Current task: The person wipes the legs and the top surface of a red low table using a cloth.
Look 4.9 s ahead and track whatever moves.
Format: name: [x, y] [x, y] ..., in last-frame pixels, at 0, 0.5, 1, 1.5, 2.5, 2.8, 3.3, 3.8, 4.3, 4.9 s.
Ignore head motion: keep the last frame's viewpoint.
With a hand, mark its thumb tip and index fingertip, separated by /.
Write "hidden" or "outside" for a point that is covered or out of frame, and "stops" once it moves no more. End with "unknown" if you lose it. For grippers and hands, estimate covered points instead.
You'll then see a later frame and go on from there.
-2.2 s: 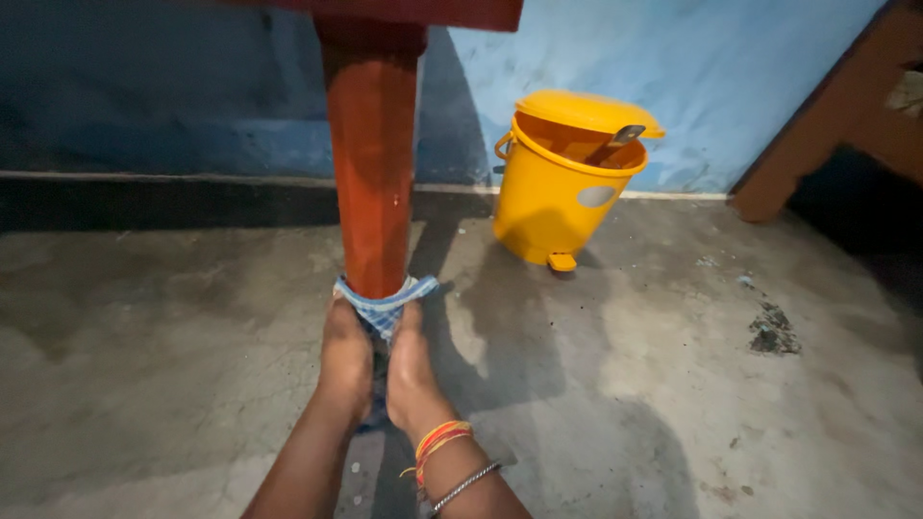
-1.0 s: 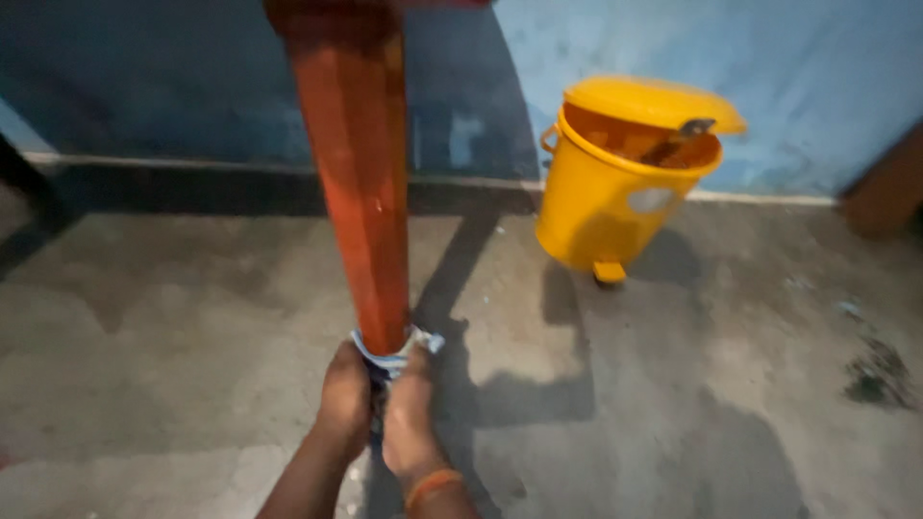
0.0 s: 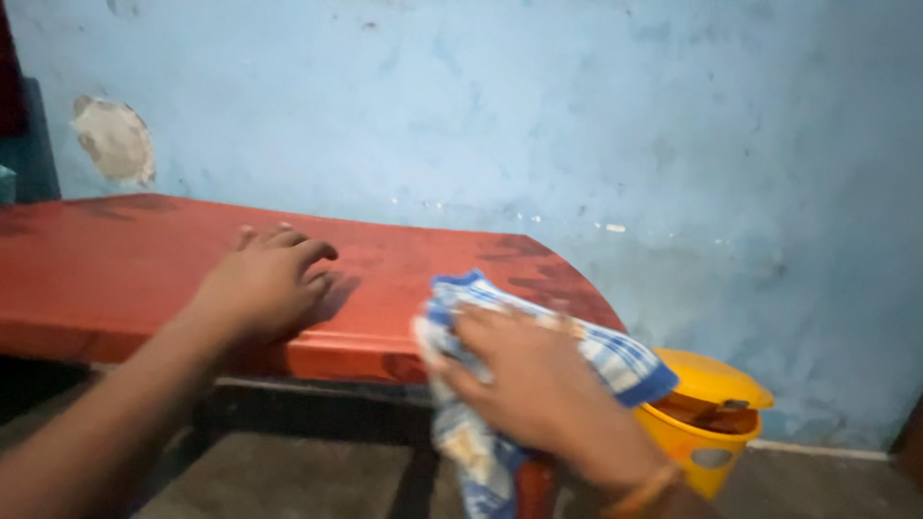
blue and white checked cloth: [534, 360] [265, 366] [273, 362] [98, 364] [323, 375] [378, 369] [48, 352] outside outside outside
left hand: [329, 279]/[324, 250] [271, 242]/[290, 237] [121, 241]/[157, 246] [128, 218]/[164, 255] [181, 233]/[200, 250] [166, 219]/[202, 243] outside outside outside outside
right hand: [437, 361]/[455, 322] [128, 375]/[167, 372] [191, 324]/[241, 331] outside/[54, 355] [296, 297]/[331, 307] [365, 280]/[413, 293] outside/[65, 299] outside outside outside

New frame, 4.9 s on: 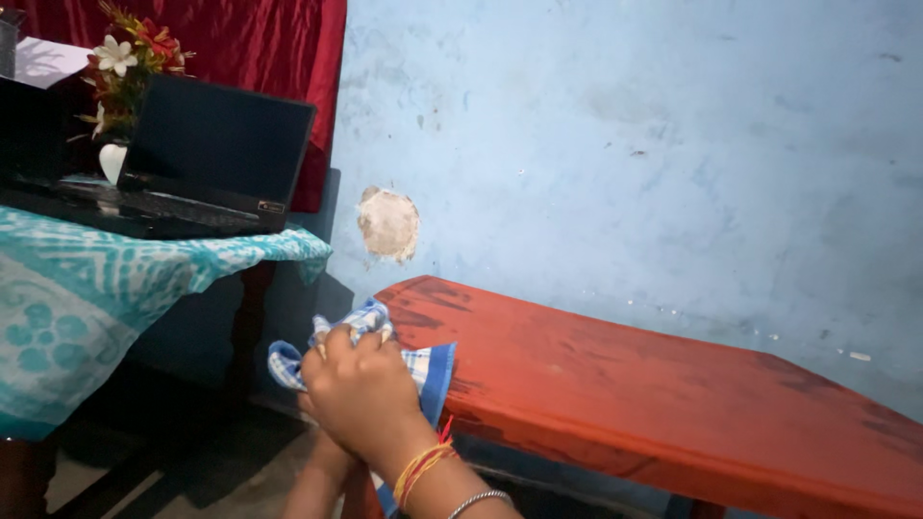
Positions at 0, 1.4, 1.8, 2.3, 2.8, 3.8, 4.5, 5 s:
blue and white checked cloth: [389, 368] [620, 496] [607, 479] [734, 482] [709, 495] [806, 496] [861, 492] [845, 492]
left hand: [389, 376]/[383, 340] [596, 357]/[588, 334] [581, 358]/[545, 343] [590, 385]/[547, 354] [660, 401]/[655, 368] [682, 419]/[660, 386] [766, 378]/[757, 388] [814, 391]/[808, 396]
right hand: [309, 395]/[330, 365] [609, 456]/[620, 441] [594, 411]/[611, 420] [731, 427]/[733, 434] [692, 447]/[697, 456] [792, 442]/[792, 457] [863, 458]/[855, 471] [801, 450]/[804, 459]

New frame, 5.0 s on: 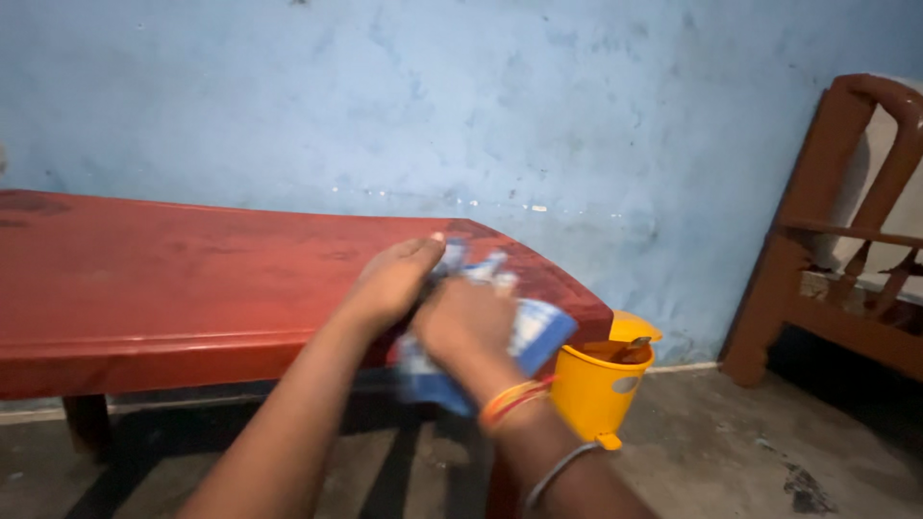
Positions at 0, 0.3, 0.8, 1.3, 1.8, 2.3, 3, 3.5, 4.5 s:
blue and white checked cloth: [476, 332] [446, 343] [312, 322] [435, 288] [312, 294] [337, 291] [447, 279] [275, 275] [253, 258]
left hand: [433, 240]/[444, 248] [409, 258]/[413, 254] [199, 270]/[179, 249] [174, 298]/[179, 281] [203, 233]/[170, 261] [225, 226]/[223, 231] [224, 241]/[215, 216] [211, 247]/[209, 229] [218, 228]/[212, 227]
right hand: [434, 303]/[448, 312] [414, 300]/[426, 299] [219, 299]/[257, 322] [390, 269]/[426, 258] [269, 288]/[295, 292] [291, 274]/[318, 257] [396, 261]/[427, 257] [233, 263]/[234, 240] [207, 260]/[216, 246]

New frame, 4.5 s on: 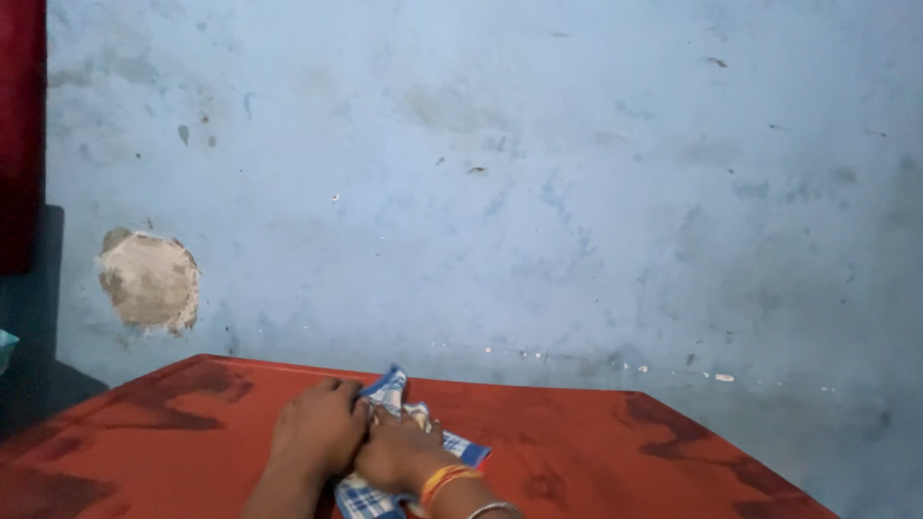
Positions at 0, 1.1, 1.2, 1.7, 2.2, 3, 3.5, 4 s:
blue and white checked cloth: [397, 444] [462, 491] [525, 498] outside outside outside outside outside
left hand: [361, 402]/[350, 394] [376, 428]/[362, 424] [361, 426]/[347, 421] [374, 494]/[362, 472] outside outside outside outside
right hand: [349, 454]/[354, 422] [432, 483]/[439, 468] [502, 487]/[494, 497] outside/[440, 476] outside outside unknown

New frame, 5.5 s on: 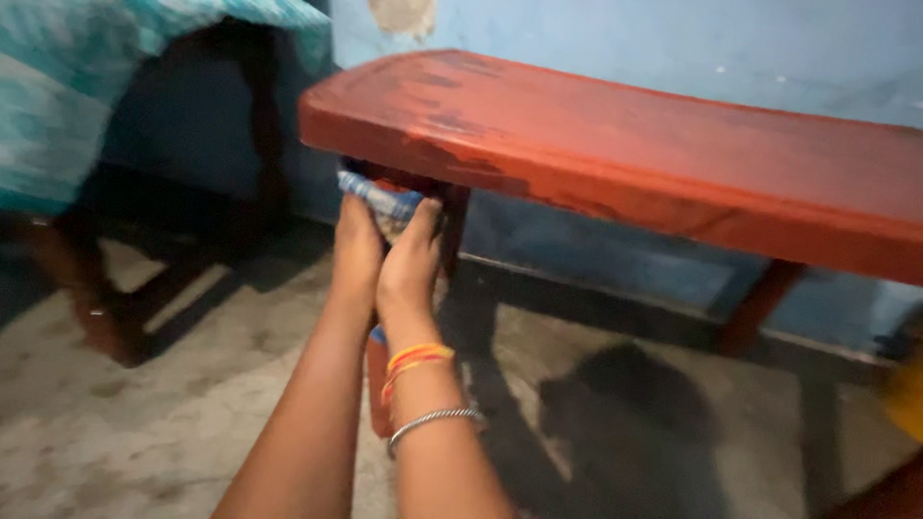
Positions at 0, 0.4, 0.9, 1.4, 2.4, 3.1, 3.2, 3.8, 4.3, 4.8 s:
blue and white checked cloth: [387, 205] [420, 325] [443, 221] [425, 317] [426, 302] [428, 217] [427, 236] [411, 342] [439, 260] [451, 273]
left hand: [349, 196]/[377, 191] [390, 317]/[413, 308] [417, 203]/[427, 188] [397, 304]/[414, 299] [402, 290]/[414, 274] [414, 208]/[409, 187] [415, 234]/[405, 212] [404, 334]/[396, 314] [430, 263]/[387, 246] [449, 279]/[415, 257]
right hand: [433, 203]/[432, 188] [453, 329]/[416, 328] [481, 216]/[462, 206] [453, 321]/[432, 323] [460, 303]/[438, 307] [471, 216]/[446, 218] [465, 246]/[428, 247] [435, 359]/[397, 356] [462, 289]/[431, 293] [475, 296]/[433, 305]

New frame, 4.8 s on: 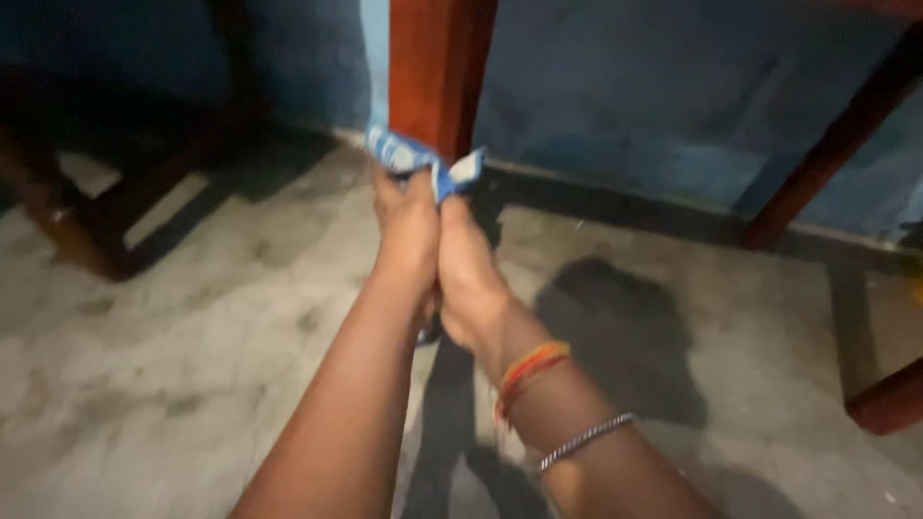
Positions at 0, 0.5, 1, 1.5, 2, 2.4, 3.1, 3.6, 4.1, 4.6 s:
blue and white checked cloth: [425, 166] [411, 125] [401, 122] [440, 138] [410, 277] [415, 133] [416, 238] [418, 150] [408, 254] [415, 176]
left hand: [423, 173]/[383, 152] [398, 118]/[393, 101] [372, 103]/[382, 98] [403, 128]/[431, 130] [386, 261]/[405, 259] [392, 121]/[402, 101] [410, 230]/[392, 216] [415, 159]/[410, 138] [390, 225]/[411, 230] [440, 194]/[403, 162]
right hand: [453, 188]/[404, 205] [467, 131]/[453, 124] [452, 124]/[411, 139] [489, 136]/[455, 135] [444, 281]/[427, 280] [464, 127]/[449, 115] [466, 233]/[440, 227] [412, 139]/[461, 123] [424, 265]/[434, 265] [494, 134]/[467, 130]

